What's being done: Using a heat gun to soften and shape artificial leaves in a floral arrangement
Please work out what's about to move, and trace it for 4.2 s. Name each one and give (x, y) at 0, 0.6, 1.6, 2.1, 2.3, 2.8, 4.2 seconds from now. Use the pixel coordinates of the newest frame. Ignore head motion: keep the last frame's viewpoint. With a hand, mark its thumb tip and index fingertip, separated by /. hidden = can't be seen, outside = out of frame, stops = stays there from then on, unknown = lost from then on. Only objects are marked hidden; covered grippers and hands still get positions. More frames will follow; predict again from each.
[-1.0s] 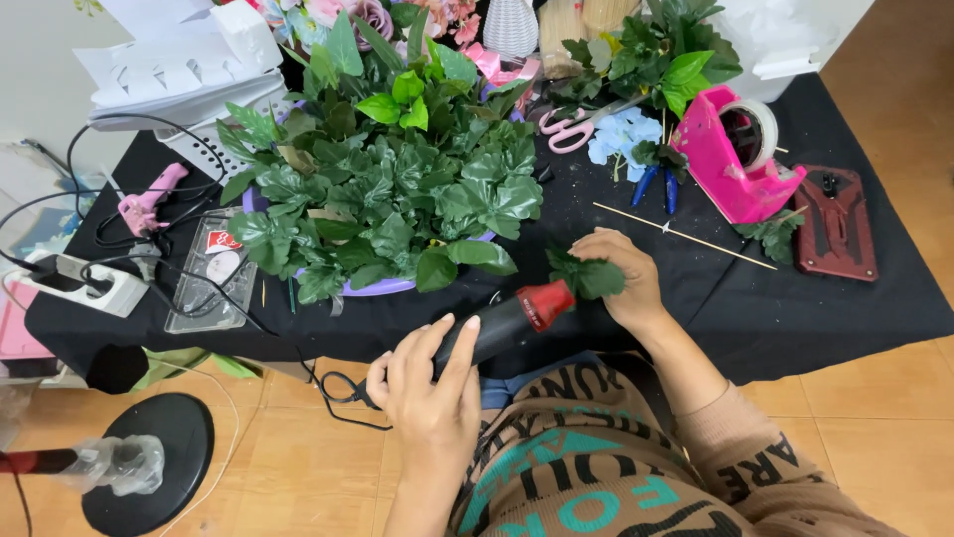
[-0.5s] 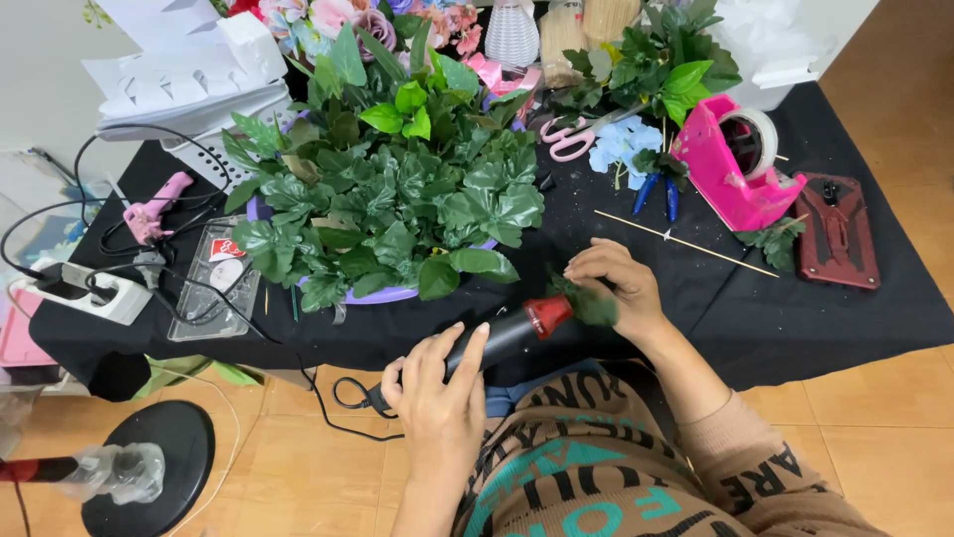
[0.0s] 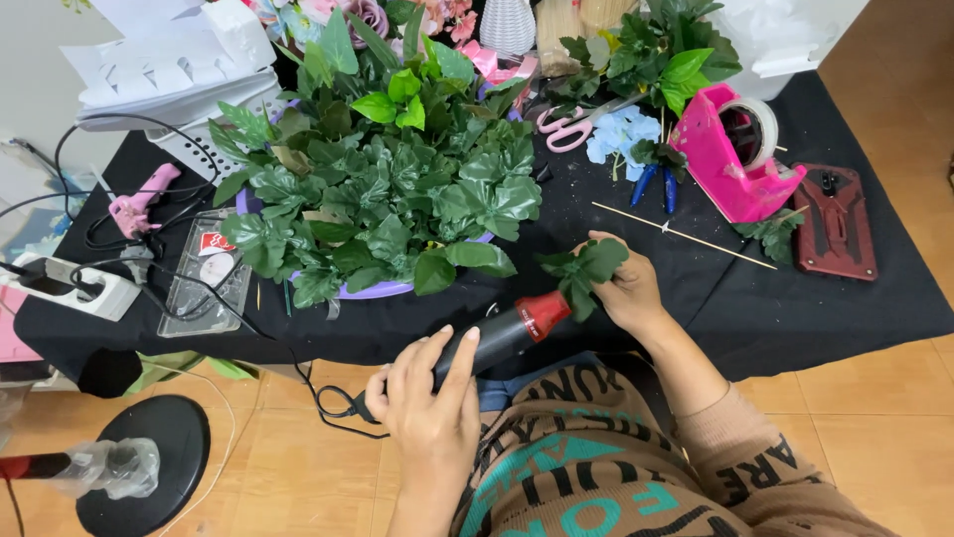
black heat gun with red nozzle: (483, 342) (474, 337) (478, 330) (471, 336) (482, 339) (484, 345) (443, 359)
dark green artificial leaf sprig on a stick: (584, 272) (587, 286) (565, 277) (568, 276) (573, 270) (573, 279) (561, 307)
left hand: (449, 364)/(473, 334) (450, 356)/(468, 326) (451, 348)/(470, 320) (447, 357)/(459, 330) (457, 355)/(477, 325) (460, 358)/(480, 329) (420, 384)/(432, 349)
right hand: (581, 266)/(573, 273) (573, 281)/(569, 283) (575, 274)/(565, 283) (568, 284)/(565, 288) (574, 281)/(567, 279) (572, 279)/(566, 278) (592, 256)/(582, 248)

